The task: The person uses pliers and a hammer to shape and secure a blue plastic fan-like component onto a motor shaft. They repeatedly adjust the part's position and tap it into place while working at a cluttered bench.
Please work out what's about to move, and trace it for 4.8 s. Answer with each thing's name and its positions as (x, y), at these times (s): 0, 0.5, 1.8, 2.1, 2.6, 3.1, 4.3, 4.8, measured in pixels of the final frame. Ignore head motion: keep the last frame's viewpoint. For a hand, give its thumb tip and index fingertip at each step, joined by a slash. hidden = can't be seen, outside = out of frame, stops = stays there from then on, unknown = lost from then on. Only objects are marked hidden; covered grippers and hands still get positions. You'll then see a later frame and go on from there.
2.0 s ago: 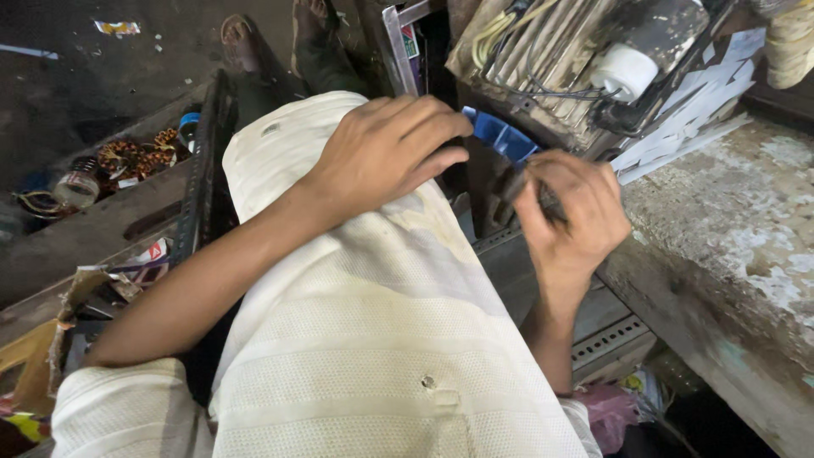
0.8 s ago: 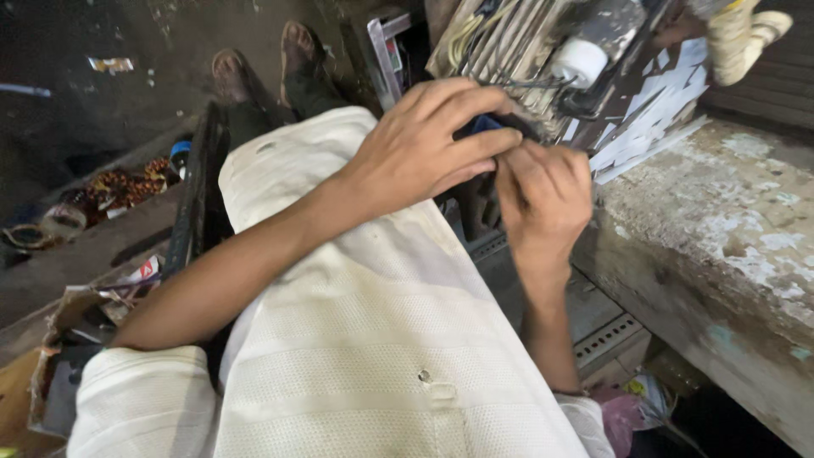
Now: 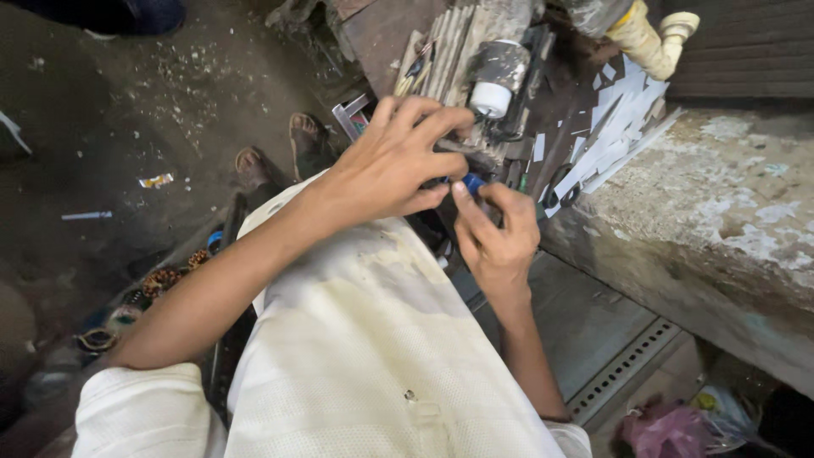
blue plastic fan: (458, 182) (460, 184) (461, 188) (466, 190) (471, 193) (470, 193) (456, 186) (459, 185)
metal pliers: hidden hidden (517, 219) (489, 270) (474, 268) (477, 266) (506, 208) (497, 218)
metal tool drawer: (362, 121) (362, 121) (362, 121) (362, 121) (362, 121) (362, 121) (362, 121) (344, 117)
right hand: (466, 211)/(458, 189) (488, 191)/(515, 178) (505, 231)/(535, 209) (471, 288)/(507, 251) (443, 281)/(479, 242) (443, 278)/(481, 242) (491, 217)/(526, 199) (396, 215)/(396, 197)

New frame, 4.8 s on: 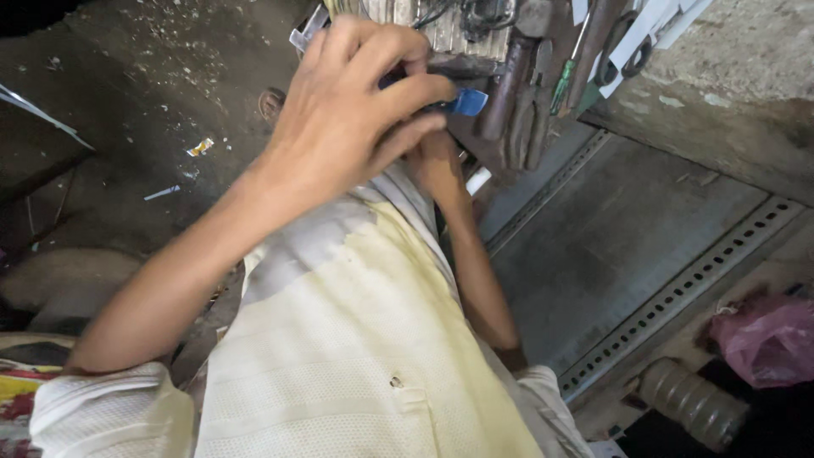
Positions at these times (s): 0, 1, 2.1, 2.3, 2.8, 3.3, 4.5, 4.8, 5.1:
blue plastic fan: (452, 100) (435, 100) stops
hammer with dark handle: (515, 66) (515, 66) hidden hidden hidden hidden hidden hidden (580, 172)
metal tool drawer: (315, 36) (370, 112) (352, 122) (353, 124) (352, 120) (326, 44) stops
thin metal punch: hidden hidden hidden hidden hidden (378, 136) (499, 102) (507, 159) (442, 292)
left hand: (429, 126)/(434, 97) (341, 115)/(317, 82) (312, 166)/(291, 130) (305, 164)/(284, 129) (290, 160)/(273, 129) (265, 160)/(273, 145) (480, 122)/(503, 87) (458, 189)/(482, 159) (410, 301)/(458, 277)
right hand: (410, 139)/(406, 118) (381, 154)/(383, 148) (375, 158)/(369, 138) (391, 133)/(402, 109) (354, 102)/(368, 96) (360, 147)/(365, 134) (501, 87)/(539, 77) (519, 106)/(530, 88) (555, 179)/(580, 159)

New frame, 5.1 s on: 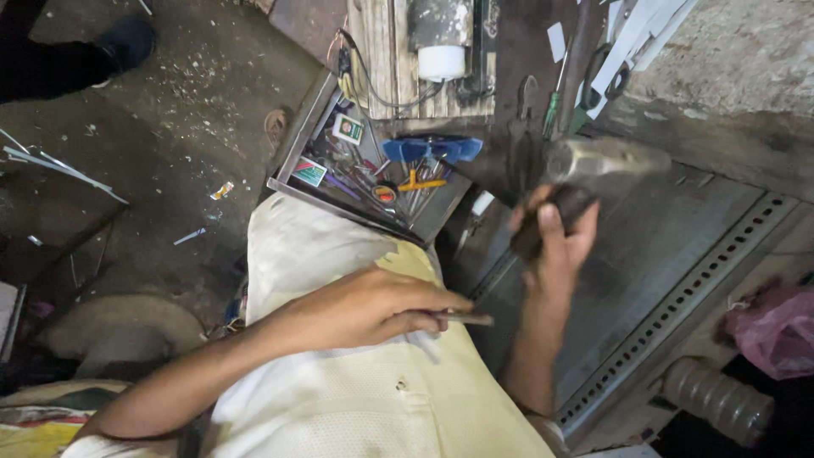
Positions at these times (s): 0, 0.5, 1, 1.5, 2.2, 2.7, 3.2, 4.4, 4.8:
hammer with dark handle: (568, 197) (599, 244) (674, 242) (720, 235) (687, 180) (688, 172) (683, 178) (638, 185) (624, 160)
thin metal punch: (458, 317) (423, 227) (518, 159) (504, 155) (503, 161) (500, 161) (497, 166) (475, 161) (466, 160)
left hand: (432, 327)/(470, 303) (423, 205)/(443, 184) (486, 176)/(509, 136) (479, 181)/(490, 147) (482, 181)/(491, 150) (477, 183)/(488, 150) (472, 187)/(488, 153) (457, 178)/(470, 150) (455, 177)/(469, 147)
right hand: (547, 205)/(567, 185) (584, 253)/(593, 227) (643, 267)/(687, 228) (697, 281)/(716, 233) (627, 261)/(635, 191) (628, 247)/(633, 188) (617, 245)/(622, 185) (578, 261)/(571, 176) (595, 247)/(590, 170)

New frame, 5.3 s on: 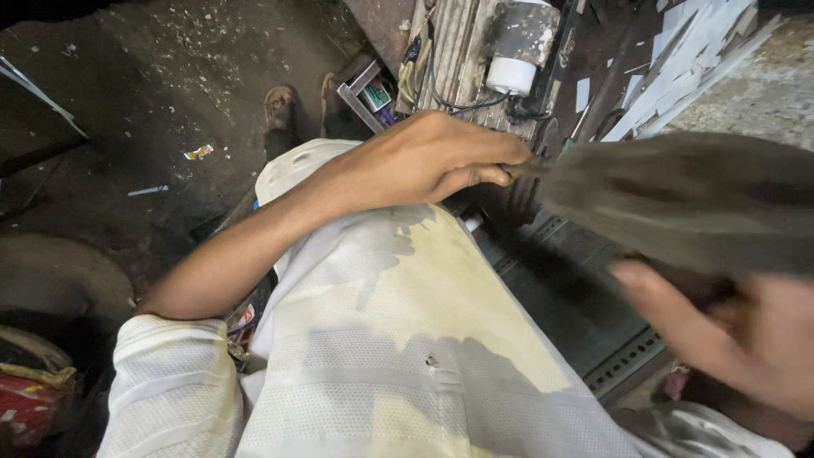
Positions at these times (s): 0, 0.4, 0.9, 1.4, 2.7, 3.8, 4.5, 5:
blue plastic fan: hidden hidden hidden hidden hidden (462, 154) (447, 148) (468, 154)
hammer with dark handle: (693, 216) (675, 213) (650, 212) (714, 234) (677, 239) (584, 140) (583, 98) (594, 117)
thin metal punch: (527, 169) (519, 174) (514, 171) (527, 181) (516, 178) (356, 125) hidden hidden
left hand: (499, 182)/(524, 155) (500, 185)/(526, 159) (502, 183)/(527, 156) (499, 191)/(520, 167) (500, 192)/(519, 166) (354, 136)/(329, 130) (432, 136)/(442, 128) (410, 141)/(409, 146)
right hand: (622, 276)/(637, 212) (598, 273)/(605, 191) (627, 295)/(637, 224) (601, 258)/(622, 191) (599, 278)/(628, 225) (545, 151)/(587, 134) (533, 146)/(553, 126) (470, 176)/(501, 160)

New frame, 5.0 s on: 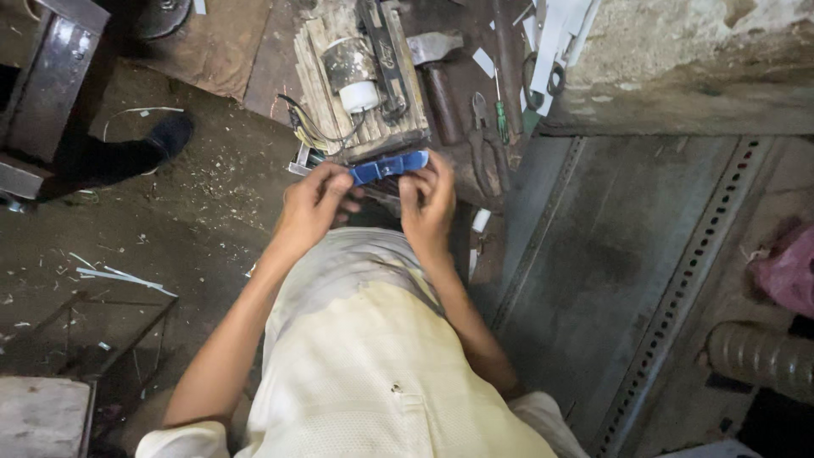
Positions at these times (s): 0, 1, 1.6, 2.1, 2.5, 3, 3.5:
green-handled screwdriver: (500, 109) (500, 109) (500, 109) (500, 109) (501, 108) (443, 206) (405, 216)
left hand: (344, 181)/(352, 184) (349, 180)/(363, 183) (349, 177)/(374, 184) (352, 183)/(382, 185) (350, 205)/(345, 196) (376, 188)/(365, 156) (380, 187)/(374, 154)
right hand: (407, 182)/(427, 156) (421, 171)/(432, 156) (433, 175)/(436, 165) (457, 156)/(474, 140) (506, 123)/(515, 116) (454, 235)/(459, 204) (408, 231)/(410, 197)

